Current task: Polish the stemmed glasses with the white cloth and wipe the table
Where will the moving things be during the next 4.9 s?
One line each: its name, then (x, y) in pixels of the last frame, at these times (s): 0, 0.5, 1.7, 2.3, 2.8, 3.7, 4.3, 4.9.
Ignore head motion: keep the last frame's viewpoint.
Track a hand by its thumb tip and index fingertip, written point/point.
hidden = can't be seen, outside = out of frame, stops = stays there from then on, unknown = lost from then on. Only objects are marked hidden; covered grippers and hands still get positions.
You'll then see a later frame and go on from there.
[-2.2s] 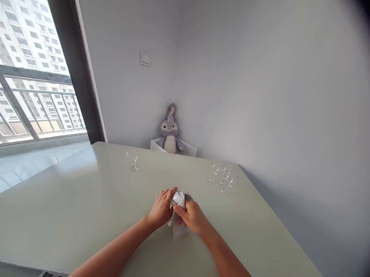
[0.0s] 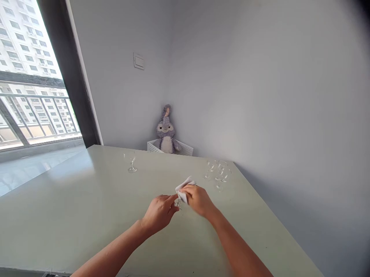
white cloth: (185, 189) (183, 193) (191, 200) (203, 209) (200, 211) (205, 203) (204, 195) (190, 202)
clear stemmed glass: (183, 196) (186, 183) (129, 171) (126, 170) stops
clear stemmed glass: (209, 169) (209, 169) (209, 169) (209, 169) (209, 169) (194, 168) (178, 185) (177, 191)
left hand: (176, 207)/(180, 203) (177, 190)/(180, 181) (136, 173)/(130, 171) (128, 174)/(120, 168) (187, 179)/(186, 172) (194, 176)/(191, 171) (173, 192)/(173, 188) (173, 195)/(175, 189)
right hand: (183, 192)/(179, 194) (185, 190)/(178, 189) (194, 203)/(189, 196) (205, 206)/(203, 199) (202, 204)/(199, 203) (206, 202)/(202, 199) (204, 195)/(201, 193) (201, 194)/(194, 193)

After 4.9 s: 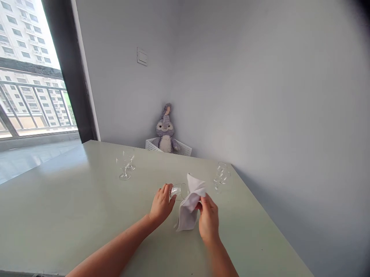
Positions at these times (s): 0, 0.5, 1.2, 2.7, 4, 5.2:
white cloth: (190, 203) (189, 206) (195, 220) (199, 192) (181, 217) (193, 230)
clear stemmed glass: (178, 192) (185, 202) (192, 204) (188, 197) (173, 194) (117, 177)
left hand: (173, 195)/(174, 190) (175, 202)/(183, 198) (186, 210)/(186, 198) (180, 205)/(183, 190) (178, 196)/(169, 188) (122, 183)/(117, 175)
right hand: (203, 195)/(194, 195) (184, 209)/(181, 212) (195, 204)/(189, 210) (201, 194)/(193, 188) (179, 204)/(173, 208) (222, 196)/(219, 192)

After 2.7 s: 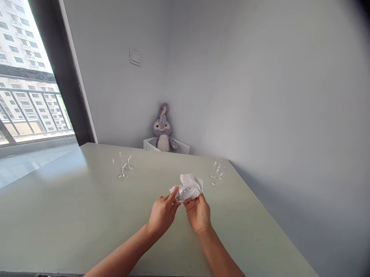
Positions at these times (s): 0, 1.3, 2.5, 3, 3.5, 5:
white cloth: (191, 187) (174, 211) (184, 222) stops
clear stemmed glass: (183, 193) (168, 190) (114, 178) stops
clear stemmed glass: (217, 175) (217, 175) (217, 175) (214, 174) (177, 177) (157, 175)
clear stemmed glass: (219, 168) (219, 168) (219, 168) (219, 168) (219, 168) (203, 167)
left hand: (177, 201)/(179, 187) (174, 193)/(165, 186) (120, 184)/(114, 176) (149, 199)/(147, 191) (183, 182)/(179, 176) (163, 179)/(158, 176)
right hand: (196, 189)/(188, 184) (175, 201)/(170, 205) (218, 191)/(215, 187) (206, 181)/(207, 180) (180, 190)/(176, 189) (197, 173)/(198, 172)

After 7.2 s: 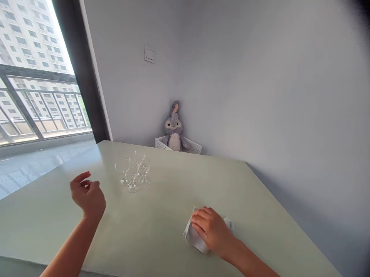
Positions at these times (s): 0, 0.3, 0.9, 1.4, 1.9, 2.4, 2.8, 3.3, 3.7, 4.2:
white cloth: (202, 232) (196, 220) (223, 170) (262, 200) (173, 209) (184, 205) (185, 204) (198, 211) (196, 216) (205, 212)
clear stemmed glass: (145, 172) (145, 172) (145, 172) (145, 172) (145, 172) (145, 172) (145, 172) (145, 172) (144, 173) (157, 169)
right hand: (195, 222)/(188, 223) (194, 239)/(186, 220) (217, 171)/(216, 167) (249, 196)/(251, 191) (164, 224)/(162, 209) (192, 189)/(179, 191) (195, 190)/(188, 191) (201, 189)/(200, 189) (199, 191)/(198, 190) (205, 188)/(204, 186)

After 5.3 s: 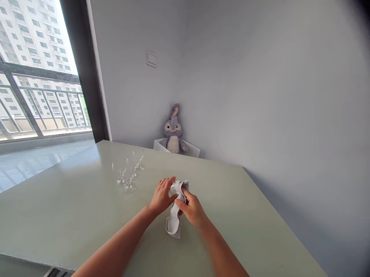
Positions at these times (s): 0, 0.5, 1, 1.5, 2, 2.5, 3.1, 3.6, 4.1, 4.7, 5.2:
white cloth: (177, 209) (180, 210) (194, 210) (183, 209) (192, 215) (190, 221) (191, 226) (222, 193) (194, 205) (185, 195) (182, 215)
clear stemmed glass: (175, 188) (178, 192) (178, 187) (182, 194) (190, 202) (191, 204) (191, 211) (181, 198) (193, 214) (192, 187) (185, 193)
left hand: (174, 193)/(176, 180) (182, 196)/(181, 183) (180, 193)/(176, 180) (180, 195)/(186, 187) (186, 209)/(184, 202) (188, 212)/(185, 202) (184, 213)/(185, 206) (177, 203)/(177, 209) (181, 215)/(186, 209) (182, 200)/(185, 185) (186, 194)/(185, 185)
right hand: (176, 199)/(173, 191) (186, 196)/(182, 196) (206, 187)/(199, 189) (184, 199)/(182, 201) (193, 213)/(188, 209) (193, 211)/(191, 209) (193, 220)/(190, 217) (219, 206)/(210, 192) (193, 200)/(187, 204) (196, 193)/(183, 188) (193, 197)/(184, 206)

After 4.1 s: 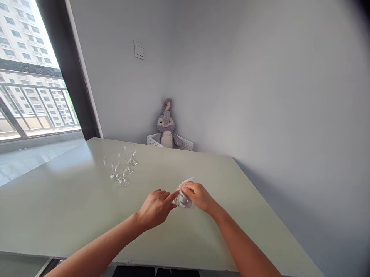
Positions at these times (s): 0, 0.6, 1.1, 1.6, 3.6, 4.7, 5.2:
white cloth: (185, 193) (176, 184) (174, 203) (195, 184) (168, 213) (173, 198) (188, 193)
clear stemmed glass: (182, 199) (181, 176) (175, 182) (170, 179) hidden (210, 160) (210, 160)
left hand: (173, 203)/(177, 197) (174, 190)/(176, 176) (177, 183)/(176, 176) (173, 179)/(166, 172) (168, 185)/(165, 175) (148, 167)/(138, 165) (142, 154)/(131, 157)
right hand: (183, 188)/(178, 192) (186, 182)/(174, 178) (184, 186)/(176, 194) (201, 183)/(194, 188) unknown

